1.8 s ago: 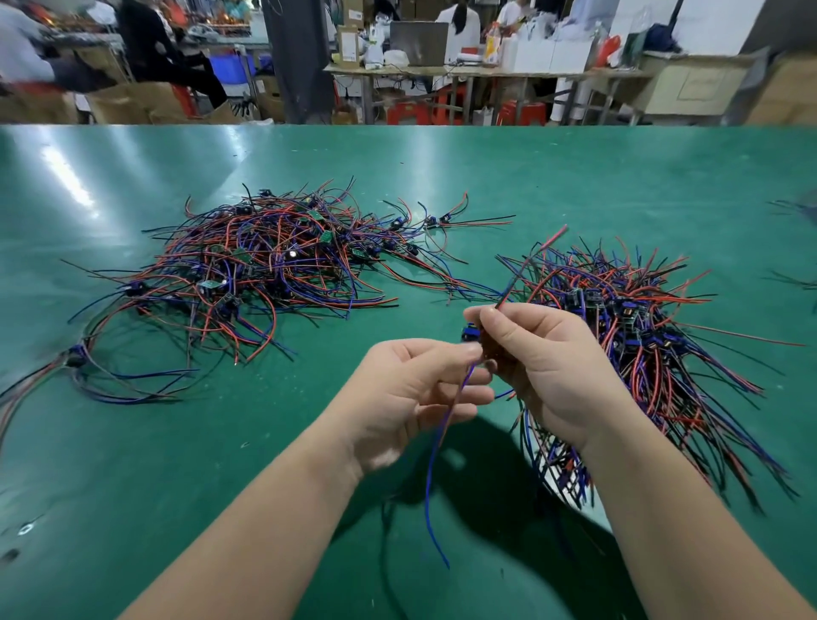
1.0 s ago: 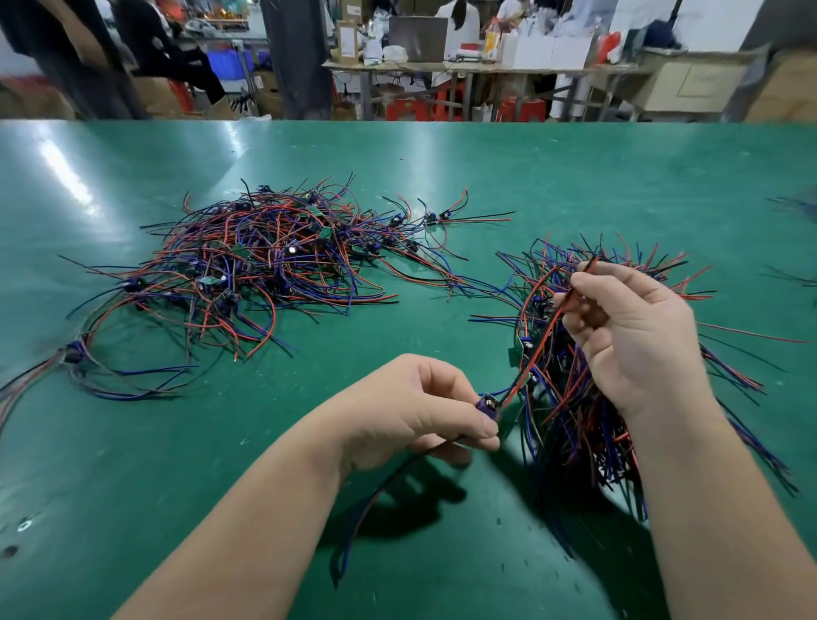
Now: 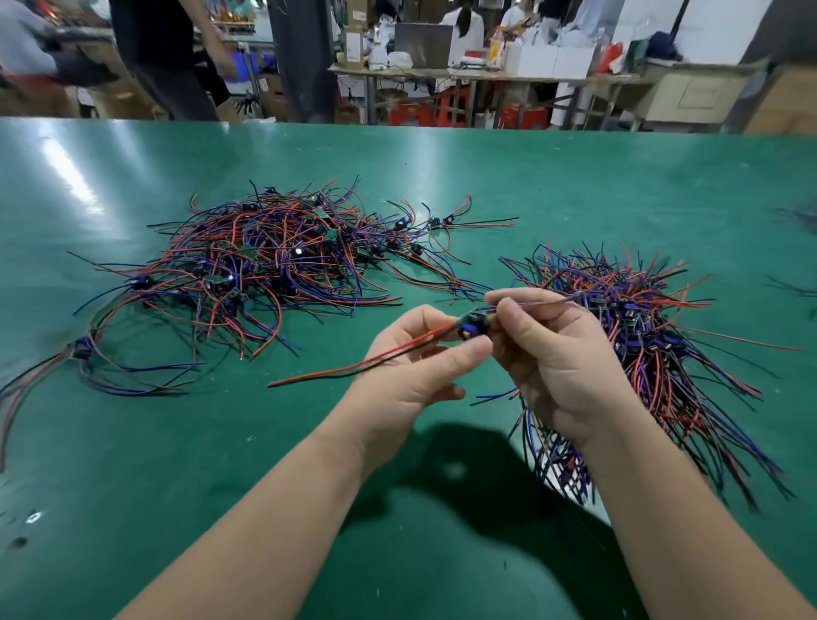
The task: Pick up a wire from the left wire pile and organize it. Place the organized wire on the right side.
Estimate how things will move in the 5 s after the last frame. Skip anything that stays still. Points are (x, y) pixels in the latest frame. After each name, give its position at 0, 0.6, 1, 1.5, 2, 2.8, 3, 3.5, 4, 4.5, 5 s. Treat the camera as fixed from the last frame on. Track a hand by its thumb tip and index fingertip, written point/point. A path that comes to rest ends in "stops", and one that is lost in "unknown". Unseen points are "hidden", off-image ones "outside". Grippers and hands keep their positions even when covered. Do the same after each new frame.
small circuit module with colored wires: (474, 325) (488, 367) (505, 498) (470, 341) (675, 298) hidden hidden hidden hidden hidden hidden
small circuit module with colored wires: hidden hidden hidden hidden hidden hidden hidden (433, 346) (481, 310) (430, 387) (505, 337)
small circuit module with colored wires: hidden hidden hidden hidden hidden hidden hidden (417, 324) (463, 315) (375, 287) hidden
left hand: (496, 354)/(465, 335) (494, 370)/(489, 373) (512, 502)/(502, 490) (471, 348)/(460, 354) (376, 318)/(384, 314) (299, 318)/(304, 307) (320, 314)/(330, 305) (393, 281)/(382, 257) (477, 362)/(454, 288) (373, 299)/(366, 306) (354, 299)/(324, 273)
right hand: (498, 313)/(486, 302) (476, 328)/(467, 335) (558, 282)/(539, 287) (459, 350)/(462, 313) (648, 286)/(663, 289) (650, 279)/(633, 256) (635, 279)/(619, 256) (450, 344)/(454, 278) (472, 320)/(459, 297) (466, 330)/(461, 351) (588, 258)/(556, 272)

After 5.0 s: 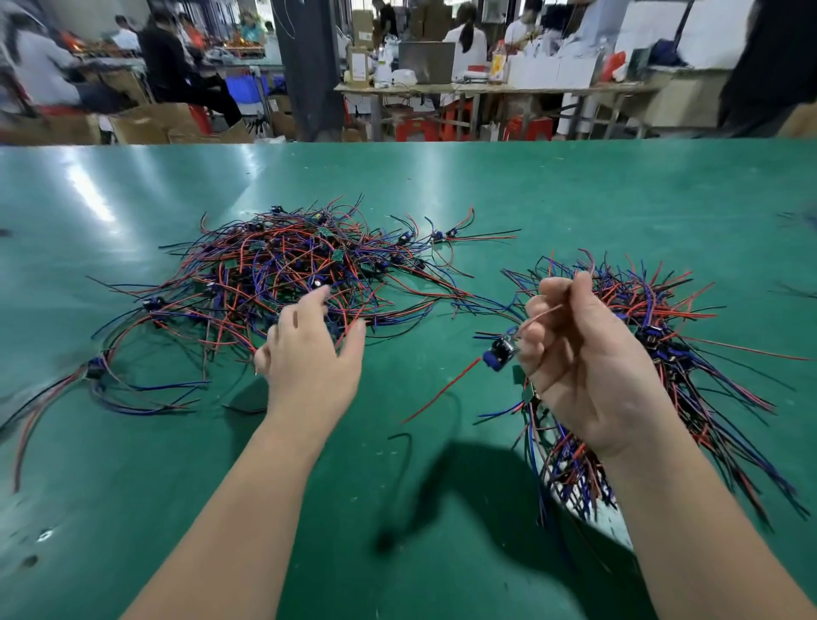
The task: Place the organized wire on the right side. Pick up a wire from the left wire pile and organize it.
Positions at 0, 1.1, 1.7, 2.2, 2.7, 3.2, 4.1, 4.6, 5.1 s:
small circuit module with colored wires: (499, 353) (443, 320) (500, 279) (538, 251) stops
small circuit module with colored wires: hidden hidden hidden (408, 321) (452, 344) (470, 297) (469, 234) stops
small circuit module with colored wires: hidden hidden hidden hidden hidden hidden (364, 345) (449, 338) (461, 351)
left hand: (353, 316)/(324, 291) (410, 317)/(410, 341) (342, 330)/(327, 290) (423, 327)/(376, 253) (433, 318)/(453, 327) (396, 321)/(406, 333) (348, 344)/(344, 349) (429, 341)/(435, 357) (446, 340)/(441, 346)
right hand: (579, 273)/(546, 289) (502, 246)/(477, 261) (468, 220)/(463, 215) (428, 334)/(408, 337) (458, 326)/(440, 324) (471, 284)/(476, 285) (424, 358)/(410, 366) (458, 327)/(444, 307) (453, 323)/(464, 332)

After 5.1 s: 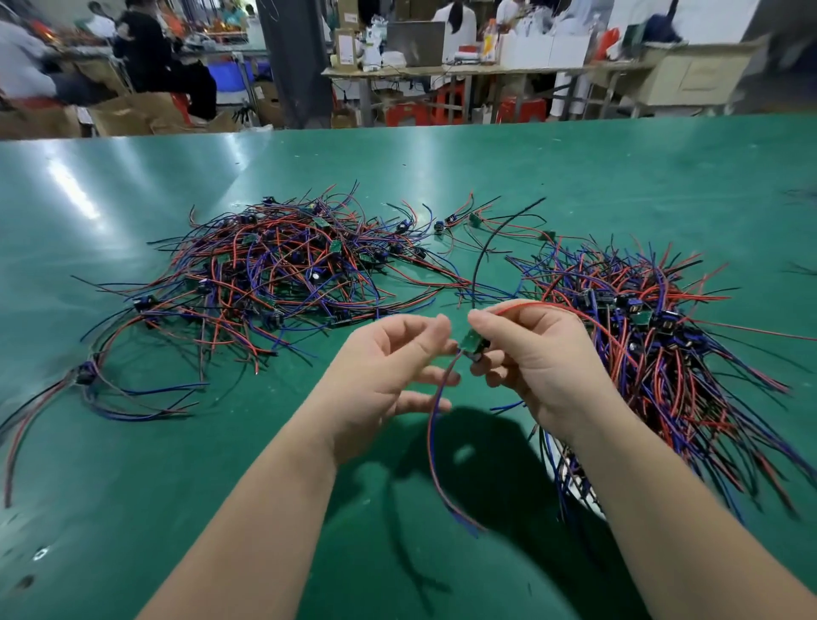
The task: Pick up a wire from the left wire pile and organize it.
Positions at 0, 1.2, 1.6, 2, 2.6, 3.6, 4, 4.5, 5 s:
small circuit module with colored wires: (474, 343) (494, 399) (494, 416) (451, 342) (486, 339) (476, 388) (505, 309) (636, 305) (637, 307)
left hand: (461, 332)/(452, 339) (492, 418)/(491, 405) (500, 432)/(520, 402) (479, 361)/(469, 336) (469, 340)/(480, 320) (471, 393)/(480, 391) (476, 381)/(473, 313) (317, 344)/(299, 339) (329, 336)/(314, 335)
right hand: (465, 314)/(477, 323) (547, 277)/(534, 277) (571, 260)/(562, 269) (502, 310)/(498, 286) (508, 297)/(507, 302) (590, 261)/(524, 300) (483, 310)/(486, 282) (601, 279)/(605, 275) (522, 309)/(516, 301)

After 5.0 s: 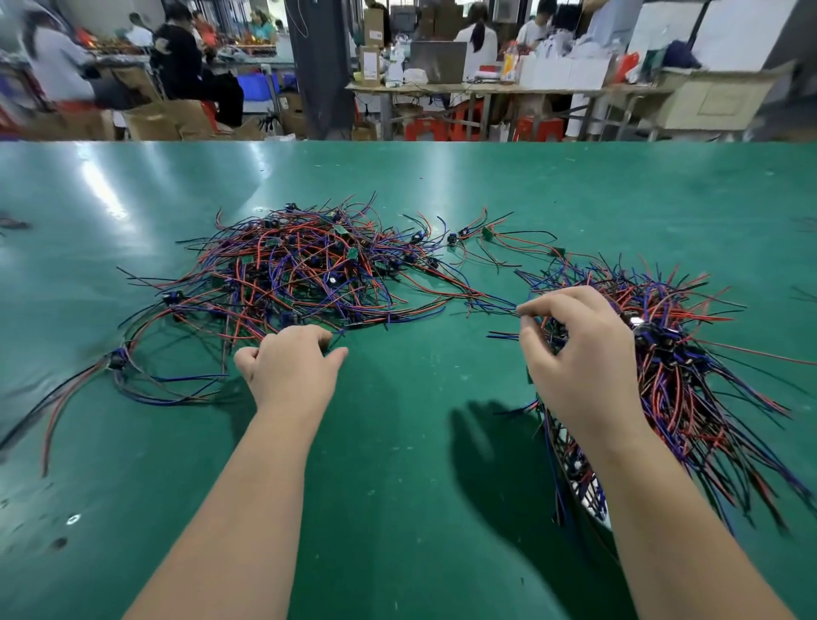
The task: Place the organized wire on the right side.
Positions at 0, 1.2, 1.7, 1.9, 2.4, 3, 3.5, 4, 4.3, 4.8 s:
small circuit module with colored wires: hidden (475, 353) (469, 325) (485, 343) (503, 394) (499, 374) (499, 349) (493, 401) (472, 449) (465, 375)
left hand: (342, 338)/(328, 336) (443, 324)/(440, 283) (478, 343)/(476, 320) (493, 364)/(495, 336) (500, 402)/(508, 395) (511, 401)/(506, 371) (488, 370)/(485, 362) (502, 400)/(493, 397) (476, 463)/(470, 445) (472, 356)/(447, 353)
right hand: (527, 320)/(522, 312) (542, 286)/(517, 296) (507, 350)/(492, 301) (497, 324)/(481, 310) (536, 301)/(540, 318) (565, 294)/(540, 291) (513, 313)/(501, 304) (535, 294)/(526, 305) (546, 291)/(522, 343) (546, 277)/(529, 313)

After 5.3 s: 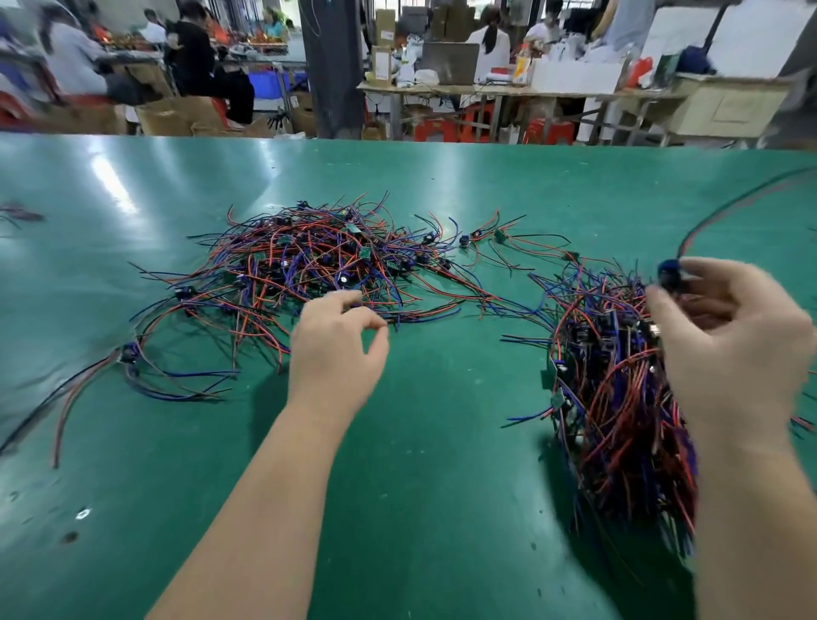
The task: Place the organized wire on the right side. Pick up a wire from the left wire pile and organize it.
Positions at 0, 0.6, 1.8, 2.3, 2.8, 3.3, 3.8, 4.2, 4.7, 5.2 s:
small circuit module with colored wires: hidden hidden (513, 305) (462, 360) (496, 373) (499, 368) (511, 378) (517, 421) (511, 422) (493, 354)
left hand: (379, 326)/(379, 323) (313, 335)/(292, 319) (458, 318)/(480, 320) (481, 329)/(490, 352) (509, 382)/(510, 389) (524, 380)/(506, 385) (527, 395)/(516, 397) (530, 442)/(518, 443) (525, 438)/(512, 443) (502, 346)/(488, 345)
right hand: (649, 281)/(671, 254) (600, 310)/(590, 288) (523, 344)/(508, 320) (481, 363)/(471, 370) (481, 360)/(484, 362) (511, 346)/(508, 326) (523, 338)/(517, 318) (575, 313)/(569, 286) (597, 294)/(600, 262) (558, 330)/(567, 290)

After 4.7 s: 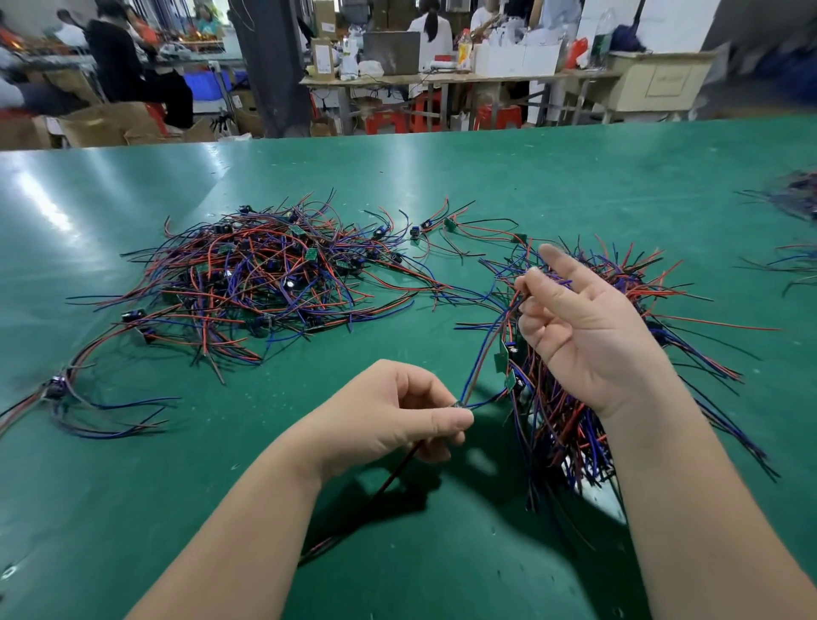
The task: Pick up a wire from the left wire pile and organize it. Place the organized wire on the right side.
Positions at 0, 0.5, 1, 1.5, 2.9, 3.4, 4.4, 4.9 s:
small circuit module with colored wires: (460, 409) (431, 344) (468, 311) (457, 384) hidden hidden hidden hidden
small circuit module with colored wires: hidden hidden hidden hidden hidden hidden (392, 325) (363, 249)
left hand: (472, 424)/(462, 430) (434, 336)/(429, 335) (469, 373)/(460, 348) (468, 377)/(470, 393) (285, 334)/(293, 336) (301, 332)/(298, 340) (404, 321)/(405, 322) (305, 300)/(292, 283)
right hand: (528, 274)/(534, 242) (501, 312)/(504, 272) (474, 300)/(463, 307) (464, 306)/(469, 320) (513, 298)/(498, 278) (463, 326)/(446, 319) (422, 337)/(412, 303) (392, 234)/(402, 206)

